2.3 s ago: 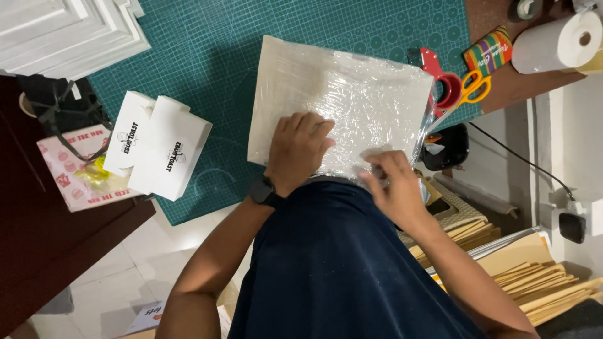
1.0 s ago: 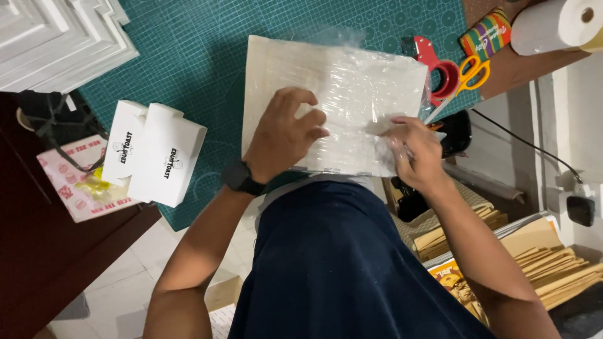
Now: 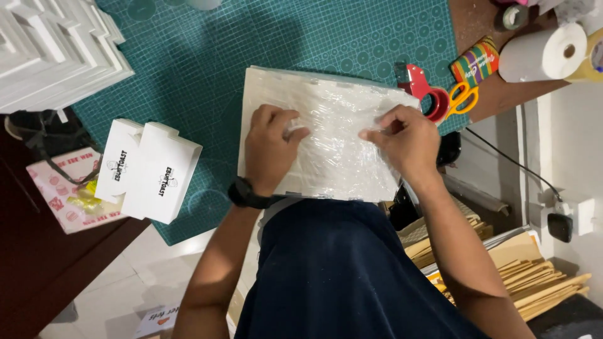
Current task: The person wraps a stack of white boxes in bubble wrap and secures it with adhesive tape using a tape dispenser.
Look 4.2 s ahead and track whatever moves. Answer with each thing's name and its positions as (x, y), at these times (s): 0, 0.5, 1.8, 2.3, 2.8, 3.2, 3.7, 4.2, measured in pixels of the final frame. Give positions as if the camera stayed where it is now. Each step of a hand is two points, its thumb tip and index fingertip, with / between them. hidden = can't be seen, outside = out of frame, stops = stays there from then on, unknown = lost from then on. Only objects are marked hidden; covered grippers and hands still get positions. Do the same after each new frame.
plastic-wrapped stack of flat white boxes: (328, 135) (330, 136) (320, 136) (323, 145) (323, 161) (318, 170) stops
red tape dispenser: (424, 94) (424, 94) (424, 94) (421, 91) (466, 43) (280, 101) (246, 152) (257, 151)
left hand: (310, 128)/(297, 116) (305, 141)/(303, 129) (331, 166)/(318, 144) (324, 162)/(315, 145) (326, 167)/(315, 152) (321, 173)/(311, 158) (318, 172)/(307, 155) (317, 171)/(305, 154)
right hand: (366, 135)/(380, 127) (370, 149)/(370, 134) (372, 153)/(365, 130) (415, 113)/(426, 96) (466, 69)/(479, 23) (292, 100)/(256, 85) (234, 169)/(223, 145) (249, 172)/(239, 145)

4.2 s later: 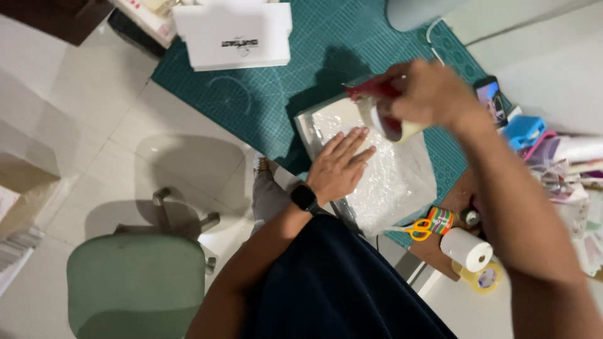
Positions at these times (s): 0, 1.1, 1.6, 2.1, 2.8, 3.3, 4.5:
plastic-wrapped stack of flat white boxes: (369, 162) (391, 162) (388, 163) (389, 166) (383, 155) (373, 151) (373, 151)
red tape dispenser: (388, 105) (433, 245) (425, 266) (413, 254) (410, 243) (438, 289) (461, 204)
left hand: (366, 164)/(377, 146) (391, 193)/(393, 168) (391, 197)/(395, 168) (421, 252)/(425, 234) (420, 230)/(415, 213) (426, 254)/(409, 247) (392, 49)/(393, 53)
right hand: (381, 108)/(379, 90) (429, 270)/(435, 245) (424, 292)/(429, 266) (407, 275)/(410, 250) (404, 252)/(402, 239) (431, 311)/(438, 286) (449, 227)/(468, 198)

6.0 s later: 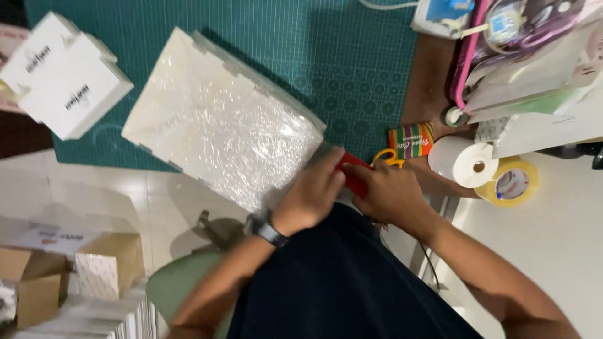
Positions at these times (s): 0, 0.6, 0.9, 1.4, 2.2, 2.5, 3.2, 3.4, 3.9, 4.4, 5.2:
plastic-wrapped stack of flat white boxes: (224, 121) (222, 123) (222, 125) (222, 125) (222, 125) (223, 127) (222, 125) (224, 127) (226, 131) (226, 131) (249, 117)
red tape dispenser: (352, 172) (363, 195) (358, 225) (271, 171) (249, 134) (284, 156) (343, 182) (357, 185) (351, 232) (263, 232) (211, 192)
left hand: (338, 168)/(338, 144) (337, 152)/(318, 133) (323, 194)/(329, 198) (186, 97)/(188, 91) (163, 26)/outside (205, 40)/(181, 5) (329, 166)/(323, 147) (331, 167)/(320, 141) (316, 200)/(322, 206) (128, 146)/(143, 149) (136, 105)/(125, 88)
right hand: (354, 196)/(350, 167) (362, 215)/(358, 188) (370, 253)/(361, 220) (281, 200)/(268, 162) (259, 164)/(248, 125) (290, 189)/(286, 149) (335, 201)/(337, 180) (351, 197)/(358, 184) (361, 254)/(354, 229) (273, 254)/(259, 224) (223, 223)/(212, 184)

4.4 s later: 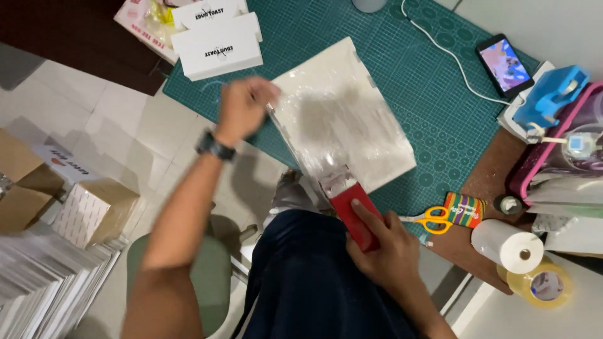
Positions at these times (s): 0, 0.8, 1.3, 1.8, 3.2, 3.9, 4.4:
red tape dispenser: (351, 209) (319, 159) (341, 199) (377, 246) (336, 189) (323, 129) (320, 122)
left hand: (272, 94)/(282, 102) (277, 72)/(260, 61) (309, 90)/(310, 65) (316, 104)/(303, 98) (317, 147)/(318, 155) (290, 60)/(290, 61) (301, 54)/(318, 41)
right hand: (347, 234)/(356, 199) (317, 188)/(324, 152) (342, 226)/(345, 191) (372, 272)/(377, 237) (335, 213)/(341, 183) (317, 153)/(324, 129) (320, 147)/(324, 116)

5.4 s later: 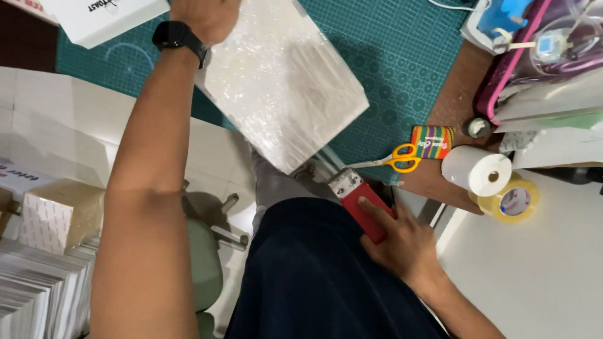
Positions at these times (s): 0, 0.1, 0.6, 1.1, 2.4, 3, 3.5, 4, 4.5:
plastic-wrapped stack of flat white boxes: (273, 75) (269, 71) (264, 73) (265, 78) (268, 63) (273, 76) (265, 78) (255, 67) (270, 70)
red tape dispenser: (362, 203) (358, 195) (341, 178) (356, 191) (311, 139) (357, 197) (349, 172) (389, 109) (377, 84)
left hand: (268, 13)/outside (279, 27)/outside (340, 141)/(344, 109) (338, 162)/(330, 136) outside (329, 89)/(327, 43) (339, 157)/(339, 136) (310, 136)/(322, 114) outside
right hand: (364, 236)/(361, 201) (358, 225)/(356, 191) (340, 201)/(339, 173) (355, 209)/(354, 182) (317, 172)/(316, 135) (360, 230)/(362, 193) (337, 187)/(342, 167) (381, 127)/(394, 100) (358, 91)/(356, 83)

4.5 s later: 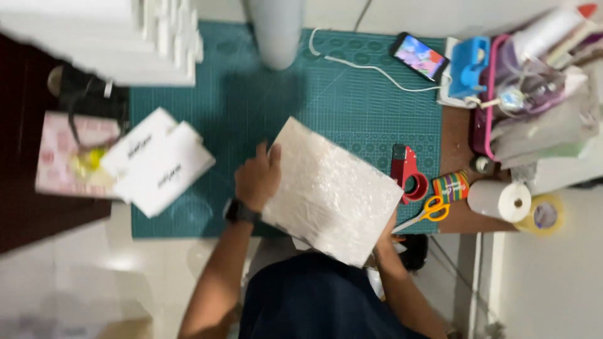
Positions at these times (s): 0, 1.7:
plastic-wrapped stack of flat white boxes: (325, 191) (342, 210)
left hand: (280, 147)/(267, 147) (179, 264)/(194, 255)

